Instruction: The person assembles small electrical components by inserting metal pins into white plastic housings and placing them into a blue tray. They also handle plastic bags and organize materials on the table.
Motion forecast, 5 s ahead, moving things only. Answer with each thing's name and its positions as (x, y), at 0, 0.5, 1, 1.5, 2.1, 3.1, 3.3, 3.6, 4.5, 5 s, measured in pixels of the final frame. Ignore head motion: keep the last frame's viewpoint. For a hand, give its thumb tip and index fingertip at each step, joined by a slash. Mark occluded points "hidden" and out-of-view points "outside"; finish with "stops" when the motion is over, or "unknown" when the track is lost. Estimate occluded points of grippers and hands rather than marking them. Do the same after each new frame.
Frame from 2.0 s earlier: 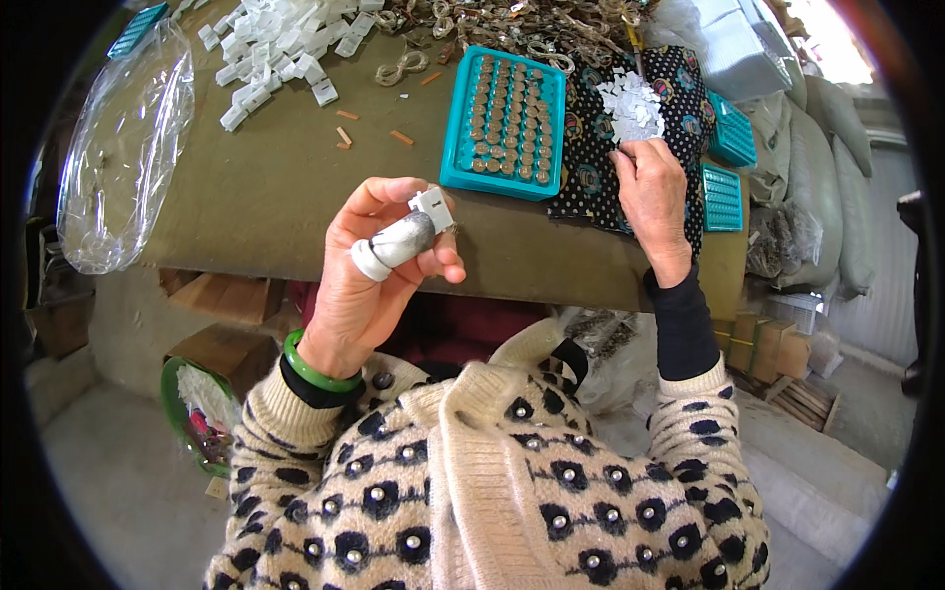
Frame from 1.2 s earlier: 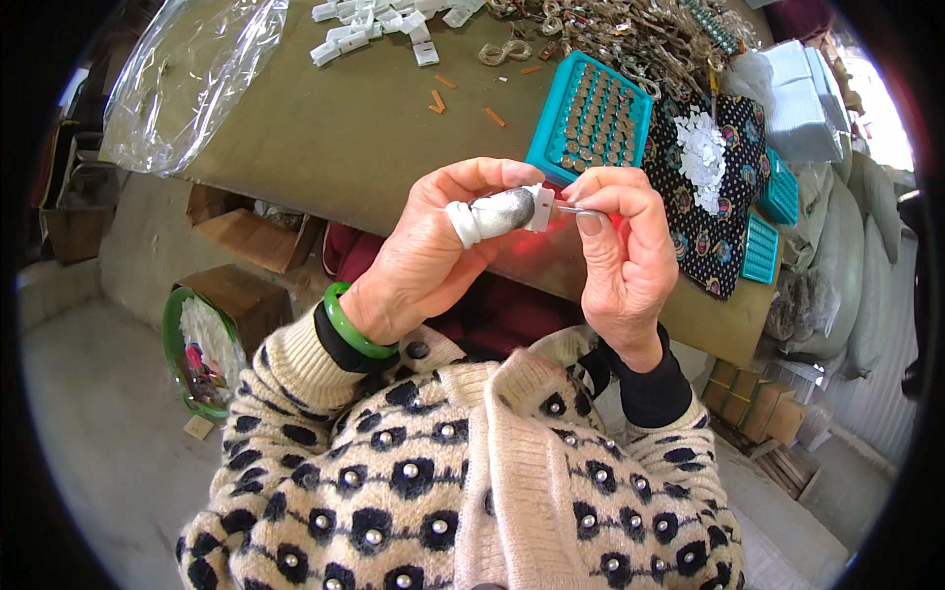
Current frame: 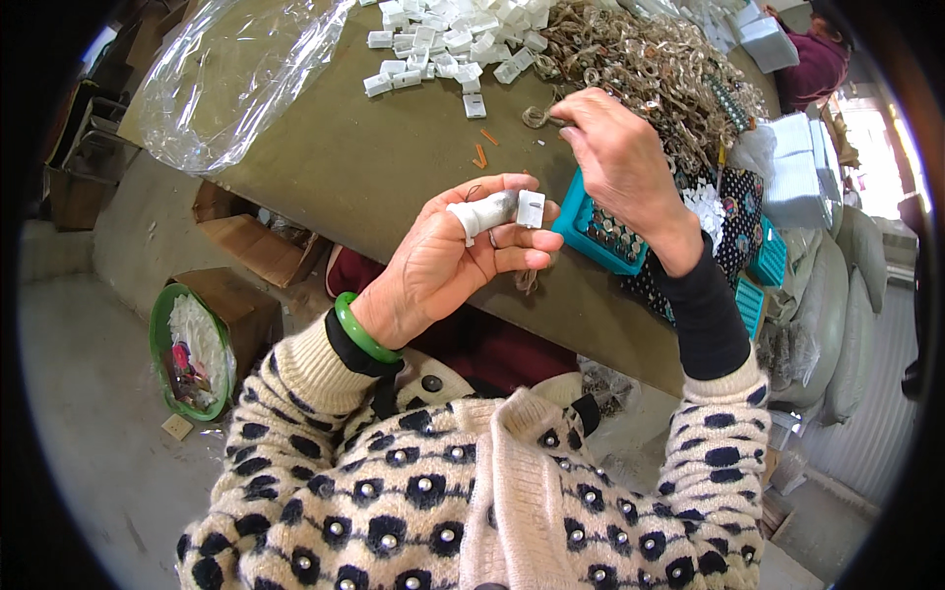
white plastic housing with wire attached: (530, 209) (520, 222) (514, 219) (506, 215) (495, 214) hidden hidden hidden hidden hidden
white hinged plastic housing: hidden hidden hidden hidden hidden hidden hidden hidden (392, 111) (539, 198)
coiled wire bundle with small circuit board: (543, 117) (563, 88) (625, 131) (599, 199) (559, 231) (537, 236) (543, 256) (556, 287) (550, 293) (554, 252)
left hand: (505, 192)/(530, 182) (511, 210)/(527, 197) (505, 178)/(524, 159) (522, 174)/(543, 165) (527, 220)/(541, 186) (499, 227)/(512, 231) (495, 235)/(512, 249) (512, 269)/(522, 278) (372, 116)/(386, 89) (521, 226)/(538, 196)
right hand: (573, 134)/(562, 119) (568, 88)/(569, 84) (663, 119)/(648, 117) (633, 207)/(630, 189) (571, 216)/(559, 206) (532, 244)/(533, 234) (536, 263)/(538, 255) (569, 280)/(566, 278) (543, 261)/(541, 249) (551, 224)/(555, 213)

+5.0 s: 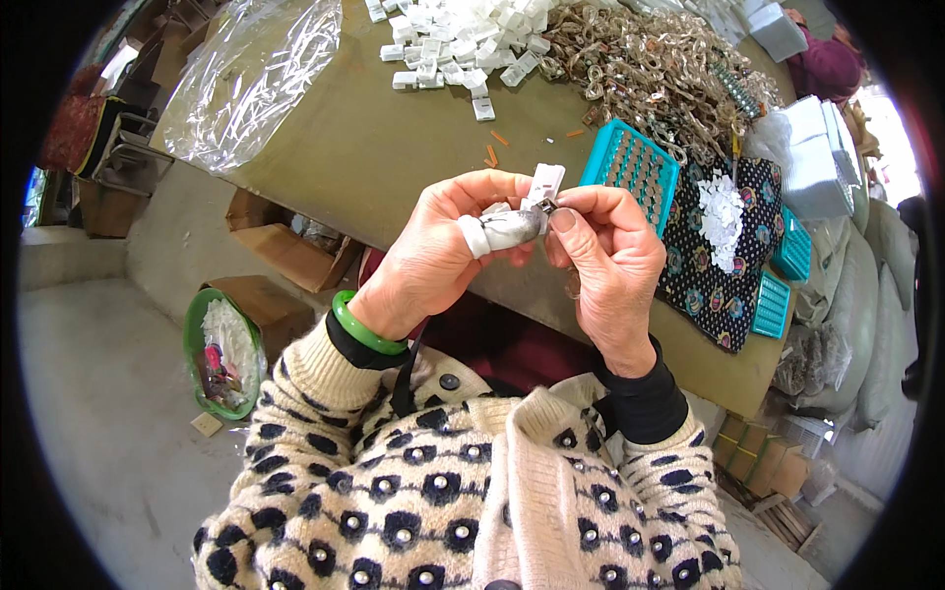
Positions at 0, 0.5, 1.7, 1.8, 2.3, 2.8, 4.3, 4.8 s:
white plastic housing with wire attached: hidden (489, 207) hidden hidden (475, 218) hidden (529, 223) (526, 231)
white hinged plastic housing: (542, 189) (531, 187) (527, 187) (525, 190) (519, 190) (530, 203) (573, 213) (578, 212)
coiled wire bundle with small circuit board: (563, 243) (574, 264) hidden hidden (563, 285) (539, 286) (561, 282) (550, 283)
small metal button cells: hidden hidden hidden hidden hidden hidden (644, 170) (573, 228)
left hand: (524, 215)/(542, 188) (501, 217)/(519, 176) (522, 210)/(521, 193) (509, 205)/(522, 191) (520, 217)/(517, 177) (502, 217)/(520, 190) (559, 232)/(565, 206) (574, 248)/(575, 212)
right hand: (555, 214)/(559, 204) (567, 222)/(570, 213) (555, 223)/(556, 220) (554, 223)/(559, 221) (541, 225)/(558, 213) (673, 160)/(674, 155) (651, 168)/(657, 171) (598, 241)/(594, 223)

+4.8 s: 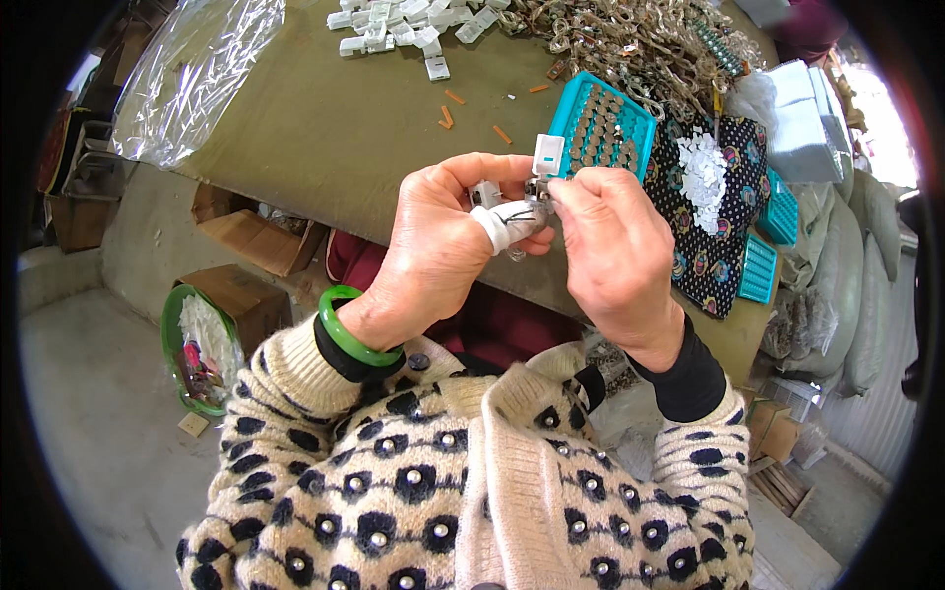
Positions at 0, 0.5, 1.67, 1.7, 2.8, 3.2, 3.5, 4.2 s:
white plastic housing with wire attached: (486, 195) (487, 200) (491, 175) (490, 174) (474, 187) (481, 186) hidden hidden
white hinged plastic housing: (543, 171) (542, 186) (550, 158) (548, 157) (546, 171) (548, 170) (551, 176) (529, 195)
coiled wire bundle with small circuit board: (515, 251) hidden (543, 246) (544, 245) (517, 249) (527, 257) (532, 263) (526, 272)
small metal button cell: hidden hidden (615, 134) (615, 135) (542, 188) (542, 199) (542, 207) (531, 209)
left hand: (540, 211)/(541, 171) (527, 212)/(529, 186) (513, 169)/(540, 145) (512, 169)/(539, 144) (512, 189)/(526, 163) (518, 189)/(527, 169) (512, 184)/(530, 167) (494, 192)/(507, 176)
right hand: (568, 202)/(562, 182) (575, 202)/(576, 189) (624, 133)/(622, 125) (623, 134)/(623, 127) (547, 190)/(559, 174) (555, 182)/(554, 130) (572, 166)/(570, 129) (528, 208)/(533, 177)

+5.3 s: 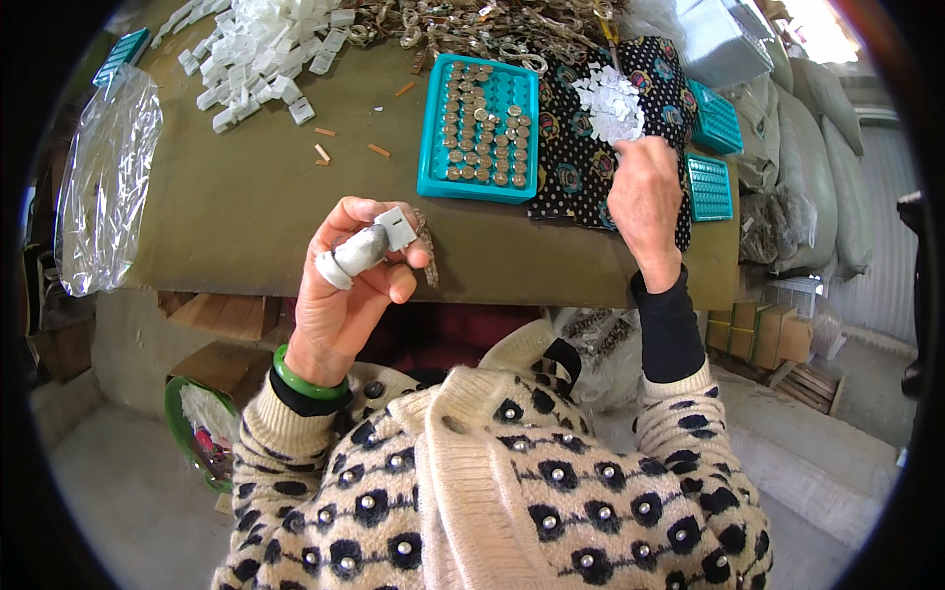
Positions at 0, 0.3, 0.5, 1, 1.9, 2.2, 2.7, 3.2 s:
white hinged plastic housing: (396, 229) (395, 227) (395, 226) (400, 229) (416, 237) (424, 236) (445, 246) (88, 167)
small white plastic tab: hidden hidden hidden (620, 166) (437, 221) (443, 226) hidden hidden
left hand: (345, 233)/(374, 209) (340, 231)/(374, 206) (345, 230)/(376, 205) (356, 234)/(382, 207) (374, 230)/(408, 208) (380, 228)/(413, 204) (424, 234)/(439, 220) (96, 170)/(76, 162)
right hand: (620, 154)/(614, 141) (638, 165)/(633, 156) (615, 172)/(619, 160) (625, 171)/(623, 157) (449, 221)/(454, 210) (445, 234)/(449, 223) (472, 237)/(465, 233) (470, 258)/(467, 254)

